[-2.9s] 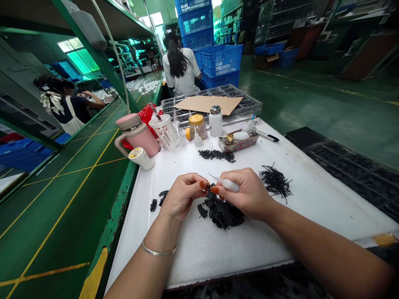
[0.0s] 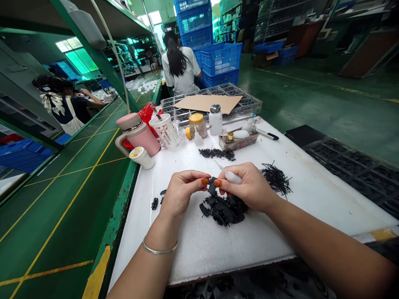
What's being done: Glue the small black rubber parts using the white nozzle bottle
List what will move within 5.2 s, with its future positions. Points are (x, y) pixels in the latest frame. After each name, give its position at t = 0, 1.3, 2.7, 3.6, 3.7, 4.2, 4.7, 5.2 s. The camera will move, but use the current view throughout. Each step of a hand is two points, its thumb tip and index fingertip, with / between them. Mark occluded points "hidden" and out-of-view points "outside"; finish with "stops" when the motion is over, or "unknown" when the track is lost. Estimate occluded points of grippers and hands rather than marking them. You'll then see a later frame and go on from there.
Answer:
white nozzle glue bottle: (233, 177) (230, 187) (268, 171) (220, 165) (219, 166) (209, 180) (220, 171) (217, 174)
small black rubber part: hidden hidden (187, 169) (190, 173) (191, 173) (192, 175) (195, 177) (196, 178)
left hand: (210, 180)/(209, 177) (164, 167)/(166, 168) (186, 175)/(185, 166) (193, 176)/(196, 167) (194, 177)/(196, 169) (197, 179)/(198, 175) (199, 180)/(197, 178) (200, 180)/(198, 179)
right hand: (212, 185)/(220, 193) (221, 200)/(234, 203) (264, 175)/(264, 177) (198, 167)/(197, 169) (198, 167)/(197, 170) (206, 174)/(196, 178) (204, 170)/(202, 176) (202, 174)/(202, 180)

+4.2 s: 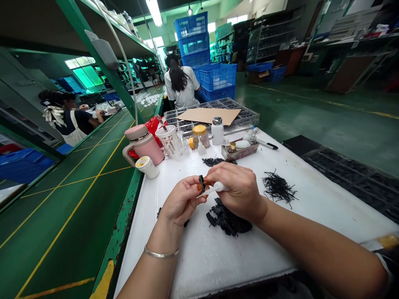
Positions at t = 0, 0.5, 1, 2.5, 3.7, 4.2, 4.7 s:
white nozzle glue bottle: (219, 187) (229, 178) (225, 181) (231, 159) (237, 156) stops
left hand: (206, 187)/(206, 183) (209, 187)/(206, 186) (209, 188)/(206, 186) (202, 178)/(198, 177) stops
right hand: (215, 181)/(207, 185) (213, 178)/(212, 184) (212, 182)/(212, 187) (221, 163)/(217, 157) (227, 159)/(228, 160) stops

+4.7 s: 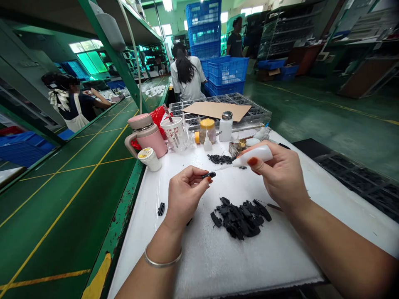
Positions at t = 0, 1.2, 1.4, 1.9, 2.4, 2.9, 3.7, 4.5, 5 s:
white nozzle glue bottle: (256, 154) (256, 156) (258, 154) (239, 163) (237, 177) (273, 150) (265, 153) (251, 177) (248, 183)
small black rubber part: (210, 174) (210, 175) (210, 175) (213, 177) (217, 177) (249, 153) (234, 156) (225, 182) (221, 188)
left hand: (212, 178)/(208, 175) (211, 178)/(208, 175) (212, 178)/(208, 175) (214, 179)/(209, 174) (221, 181)/(215, 177) (198, 168)/(193, 162) (222, 162)/(224, 166) (210, 174)/(204, 174) (205, 180)/(201, 176)
right hand: (245, 156)/(242, 156) (245, 157)/(244, 158) (250, 154)/(246, 155) (228, 174)/(232, 162) (221, 178)/(222, 180) (251, 149)/(252, 157) (247, 152)/(248, 159) (229, 180)/(235, 189) (225, 187)/(232, 194)

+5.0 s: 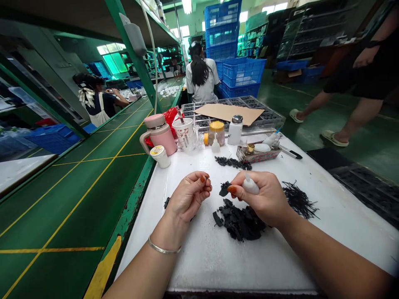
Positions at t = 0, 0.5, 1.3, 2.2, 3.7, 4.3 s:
white nozzle glue bottle: (251, 186) (251, 190) (248, 198) (250, 197) (246, 199) (245, 196)
small black rubber part: (224, 189) (224, 191) (221, 196) stops
left hand: (210, 179)/(206, 176) (211, 180)/(208, 179) (219, 189)/(213, 193) (217, 184)/(211, 185) (220, 193)/(216, 192) (220, 193)/(216, 192)
right hand: (228, 188)/(234, 196) (227, 190)/(233, 196) (229, 196)/(230, 203) (231, 196)/(232, 202) stops

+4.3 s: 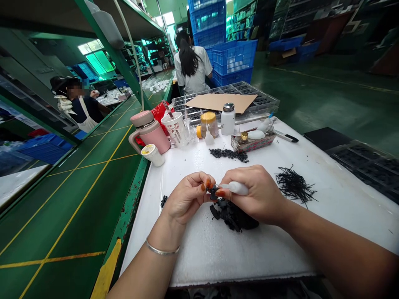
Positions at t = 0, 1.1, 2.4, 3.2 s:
white nozzle glue bottle: (238, 188) (232, 184) (280, 177) (268, 145)
left hand: (212, 187)/(208, 186) (211, 182)/(208, 182) (209, 178)/(208, 178) (211, 177)/(212, 178)
right hand: (221, 191)/(225, 196) (220, 188)/(224, 194) (280, 192)/(279, 184) (258, 157)/(254, 157)

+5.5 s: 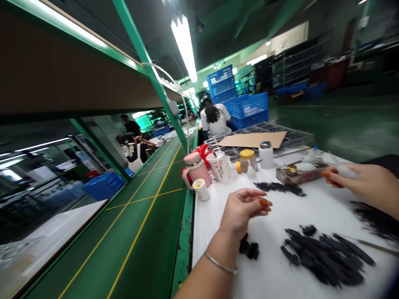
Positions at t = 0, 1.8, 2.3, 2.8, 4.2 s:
white nozzle glue bottle: (345, 172) hidden hidden (312, 198) (313, 209)
small black rubber part: hidden (224, 240) (245, 224) (274, 202) (295, 210)
left hand: (270, 202)/(264, 197) (227, 251)/(223, 237) unknown

